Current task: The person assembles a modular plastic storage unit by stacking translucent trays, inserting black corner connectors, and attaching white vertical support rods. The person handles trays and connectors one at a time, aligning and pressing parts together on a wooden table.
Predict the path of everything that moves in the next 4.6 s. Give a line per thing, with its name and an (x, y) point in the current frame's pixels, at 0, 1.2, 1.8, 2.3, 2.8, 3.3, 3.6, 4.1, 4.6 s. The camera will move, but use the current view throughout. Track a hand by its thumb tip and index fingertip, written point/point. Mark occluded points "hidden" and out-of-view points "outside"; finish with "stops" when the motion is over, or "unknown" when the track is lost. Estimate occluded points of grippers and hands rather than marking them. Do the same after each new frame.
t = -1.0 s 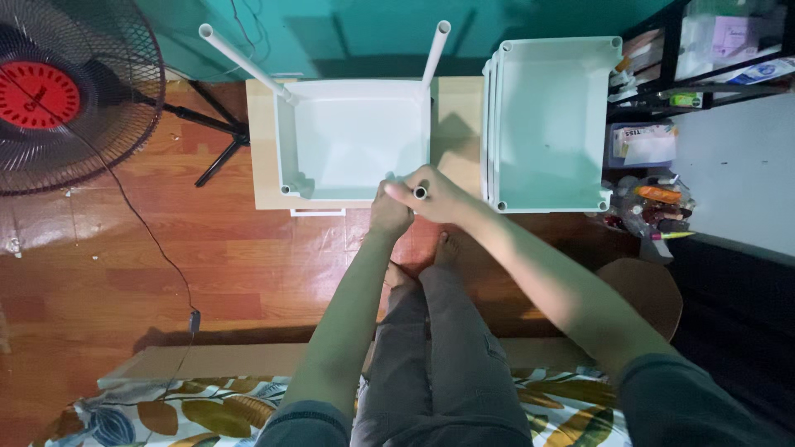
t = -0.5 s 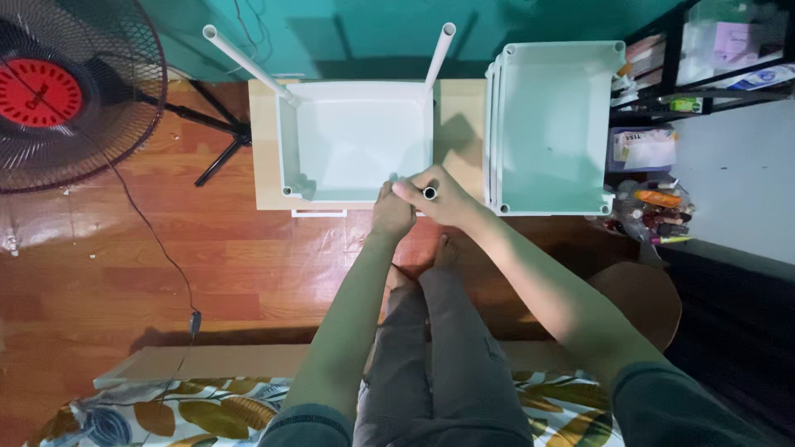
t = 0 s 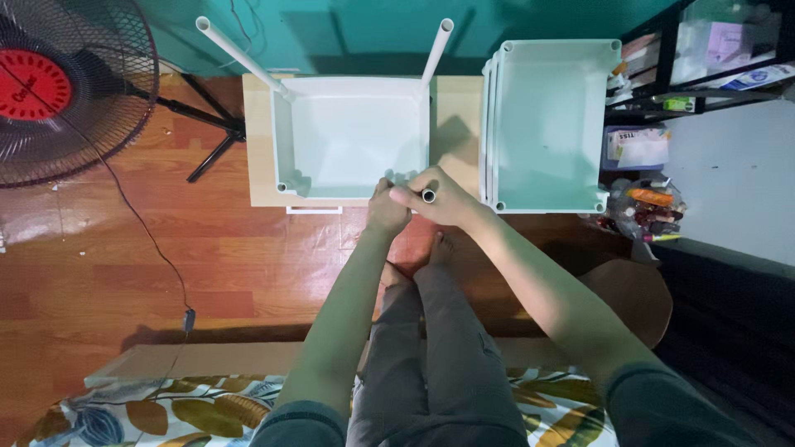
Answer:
white support rod: (424, 196) (427, 191) (422, 187) (441, 181) (455, 194) (455, 194) (455, 194) (455, 194) hidden
white support rod: hidden hidden hidden hidden hidden (516, 125) (516, 125) (549, 130) (426, 225)
left hand: (407, 202)/(409, 191) (415, 199)/(411, 186) (412, 195)/(405, 178) (415, 195)/(411, 174) (422, 225)/(430, 224) (483, 190)/(488, 186) (487, 173)/(486, 167) (489, 168)/(486, 161) (425, 224)/(415, 197)
right hand: (395, 195)/(416, 207) (393, 176)/(421, 191) (394, 167)/(420, 189) (417, 188)/(444, 168) (525, 193)/(525, 182) (532, 161)/(529, 164) (519, 147)/(528, 151) (533, 149)/(545, 150) (494, 249)/(482, 221)

